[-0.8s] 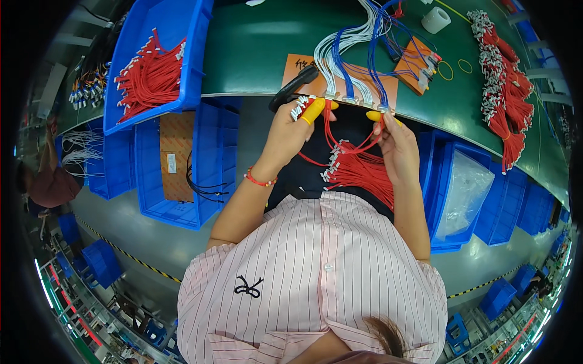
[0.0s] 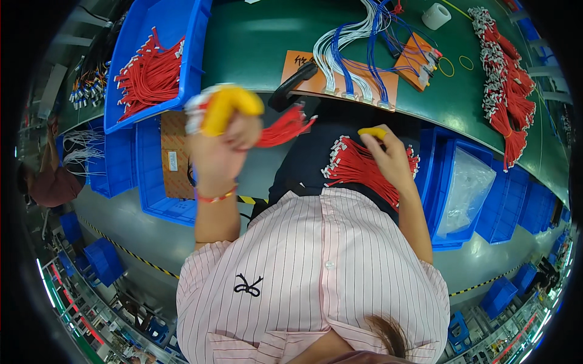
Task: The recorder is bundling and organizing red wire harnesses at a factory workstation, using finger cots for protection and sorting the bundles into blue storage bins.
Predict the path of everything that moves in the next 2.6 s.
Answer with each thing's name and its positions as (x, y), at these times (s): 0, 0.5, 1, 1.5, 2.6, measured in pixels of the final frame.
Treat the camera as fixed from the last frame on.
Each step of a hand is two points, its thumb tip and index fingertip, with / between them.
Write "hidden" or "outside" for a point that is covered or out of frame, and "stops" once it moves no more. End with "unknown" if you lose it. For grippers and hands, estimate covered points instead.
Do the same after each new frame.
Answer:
bundle of red wire harnesses: (264, 129) (109, 82) (151, 69) stops
single red wire harness: hidden hidden (363, 139) (354, 147) (351, 145)
left hand: (210, 108)/(230, 116) (167, 42)/(160, 30) (279, 120)/(284, 102) (349, 139)/(356, 129) (325, 99)/(338, 105)
right hand: (368, 137)/(363, 136) (355, 147)/(358, 144) (366, 143)/(366, 139) (359, 142)/(357, 140) (385, 118)/(378, 115)

